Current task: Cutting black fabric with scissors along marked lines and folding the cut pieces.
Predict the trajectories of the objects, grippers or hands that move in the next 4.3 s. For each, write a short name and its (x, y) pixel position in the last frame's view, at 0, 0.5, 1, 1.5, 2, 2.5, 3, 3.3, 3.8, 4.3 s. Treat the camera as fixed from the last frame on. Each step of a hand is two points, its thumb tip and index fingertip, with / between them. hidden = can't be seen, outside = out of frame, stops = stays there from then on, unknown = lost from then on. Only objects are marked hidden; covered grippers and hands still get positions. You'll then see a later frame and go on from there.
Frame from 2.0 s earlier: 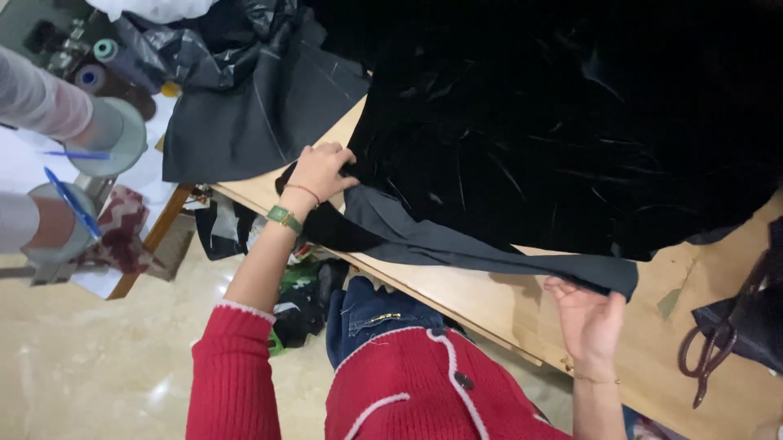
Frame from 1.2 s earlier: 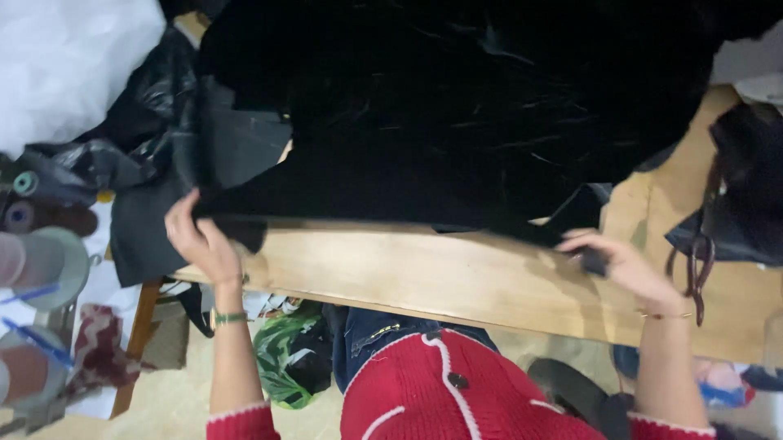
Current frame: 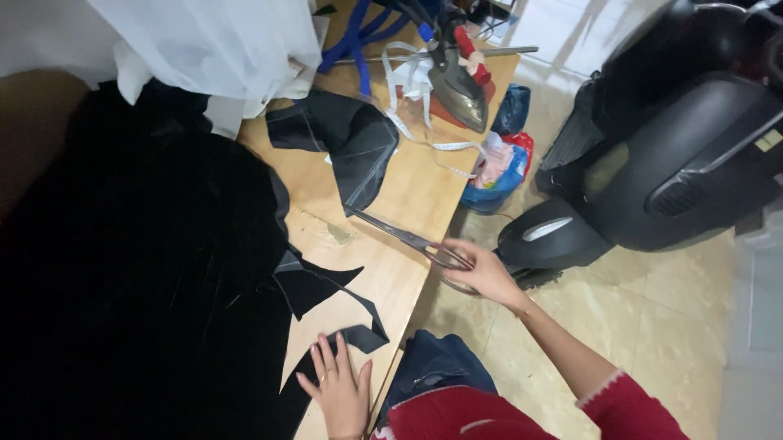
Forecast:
large black velvet fabric: (141, 287) (156, 293) (122, 395) (122, 395) (123, 404) (154, 389) stops
red-handled tailor scissors: (422, 244) (397, 306) (413, 336) (422, 389) (374, 381) (394, 285) (360, 220) (360, 211) (371, 216) (354, 220)
narrow black fabric scrap: (371, 335) (371, 335) (371, 335) (371, 335) (371, 335) (371, 335) (390, 275) outside outside hidden
left hand: (368, 360)/(339, 335) (384, 311)/(362, 284) (343, 385)/(326, 357) (339, 388)/(321, 364) (342, 386)/(322, 359) (350, 352)/(313, 331) (364, 318)/(366, 312) outside outside (307, 430)/(259, 428)
right hand: (442, 271)/(441, 242) (415, 338)/(408, 310) (434, 357)/(424, 328) (448, 386)/(436, 394) (393, 367)/(399, 391) (413, 296)/(415, 285) (381, 232)/(375, 209) (370, 221)/(368, 191) (364, 214)/(360, 194) (373, 222)/(358, 205)

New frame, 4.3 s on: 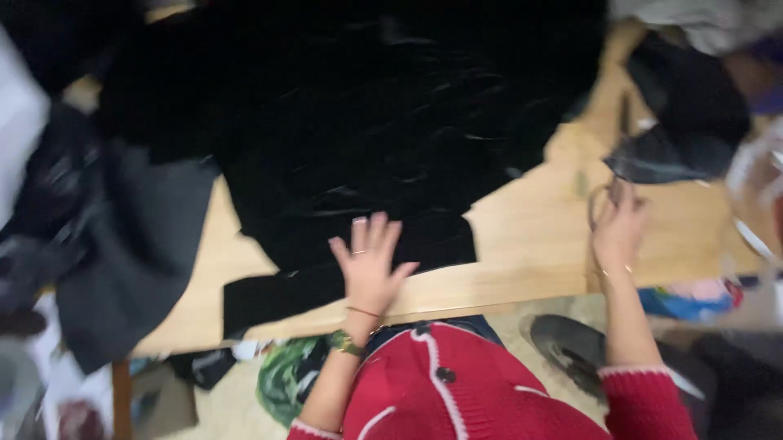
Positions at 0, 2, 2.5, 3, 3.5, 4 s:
large black velvet fabric: (385, 116) (401, 125) (370, 63) outside (371, 106) (358, 157)
red-handled tailor scissors: (617, 186) (680, 160) stops
left hand: (413, 264)/(394, 224) (109, 206)/(140, 175) unknown

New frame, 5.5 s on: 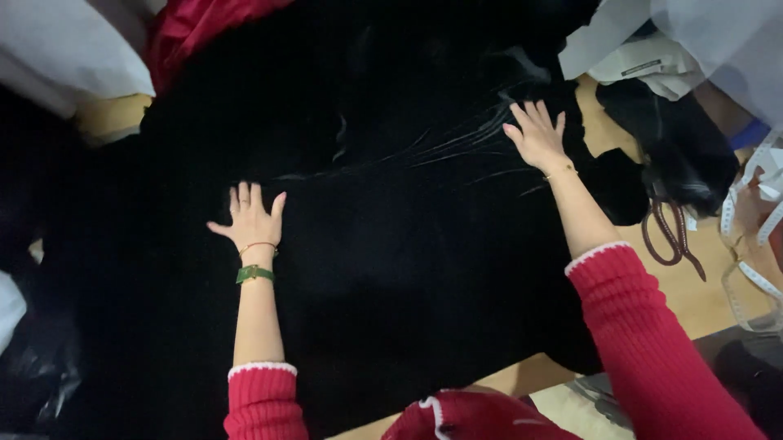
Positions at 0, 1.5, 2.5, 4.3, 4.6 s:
large black velvet fabric: (367, 208) (358, 253) stops
left hand: (283, 192)/(259, 182) (272, 374)/(238, 355) (329, 288)/(297, 265) (474, 352)/(457, 299) (527, 396)/(529, 319)
right hand: (503, 123)/(511, 103) (584, 304)/(595, 274) (566, 208)/(577, 178) unknown

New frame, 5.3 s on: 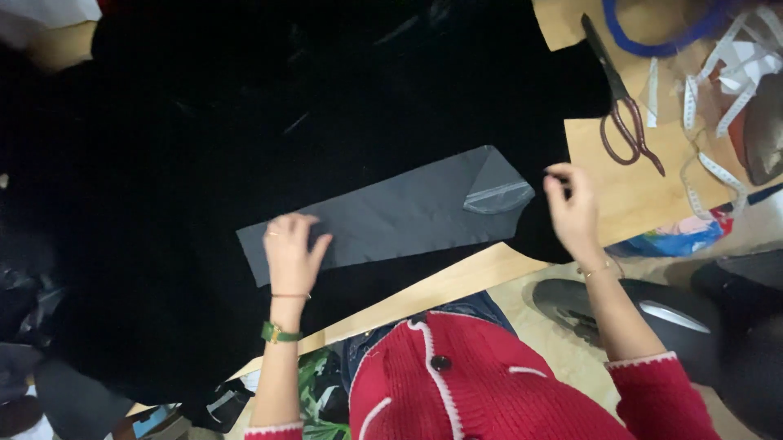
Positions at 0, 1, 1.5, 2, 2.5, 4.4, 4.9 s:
grey chalk-marked fabric piece: (391, 214) (389, 214) (377, 205) (364, 224) (349, 231) (451, 205) (428, 52)
left hand: (328, 240)/(318, 223) (349, 248)/(349, 250) (347, 228)/(342, 220) (455, 217)/(446, 201) (425, 231)/(419, 204) (209, 266)/(214, 256) (168, 132)/(174, 126)
right hand: (546, 183)/(548, 174) (494, 223)/(495, 221) (492, 190)/(487, 188) (477, 198)/(476, 195) (488, 234)/(485, 236) unknown

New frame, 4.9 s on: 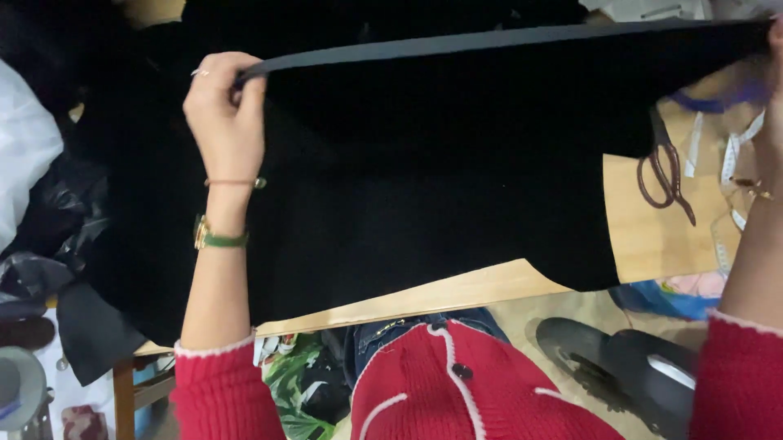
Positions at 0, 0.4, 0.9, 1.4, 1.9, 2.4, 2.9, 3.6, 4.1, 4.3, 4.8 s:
large black velvet fabric: (361, 214) (361, 214) (361, 214) (361, 214) (361, 214) (361, 214) (355, 78) (358, 88) (362, 90) (360, 88) (350, 103)
grey chalk-marked fabric piece: (502, 51) (445, 162) (436, 179) (439, 168) (439, 204) (438, 200) stops
left hand: (258, 80)/(265, 75) (302, 213)/(308, 199) (308, 223)/(277, 211) (289, 193)/(286, 189) (299, 255)/(284, 243) (320, 169)/(317, 156) (328, 101)/(326, 77) (318, 86)/(307, 70) (295, 47)/(292, 43) (283, 18)/(284, 19) (312, 89)/(289, 56)
right hand: (768, 44)/(751, 29) (584, 214)/(579, 212) (573, 220)/(577, 211) (594, 178)/(602, 181) (569, 233)/(583, 229) (549, 145)/(553, 135) (492, 71)/(488, 48) (485, 21)/(485, 9) outside outside (505, 38)/(510, 9)

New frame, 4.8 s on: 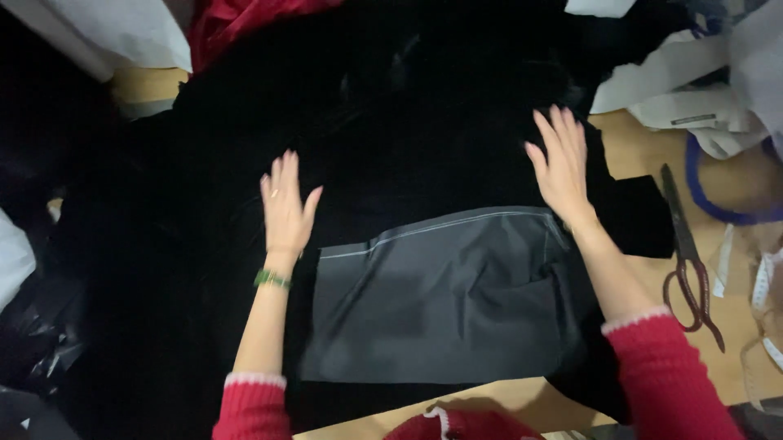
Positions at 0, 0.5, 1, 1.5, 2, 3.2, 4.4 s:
grey chalk-marked fabric piece: (443, 299) (443, 299) (443, 299) (443, 299) (443, 299) (453, 323) (471, 294)
left hand: (317, 190)/(294, 157) (260, 339)/(231, 318) (260, 352)/(231, 334) (322, 243)/(307, 215) (302, 240)/(286, 214) (322, 286)/(307, 272) (262, 251)/(270, 251)
right hand: (531, 147)/(538, 116) (613, 316)/(618, 289) (620, 331)/(634, 308) (552, 179)/(558, 155) (613, 179)/(625, 155) (607, 280)/(603, 276) (688, 203)/(687, 197)

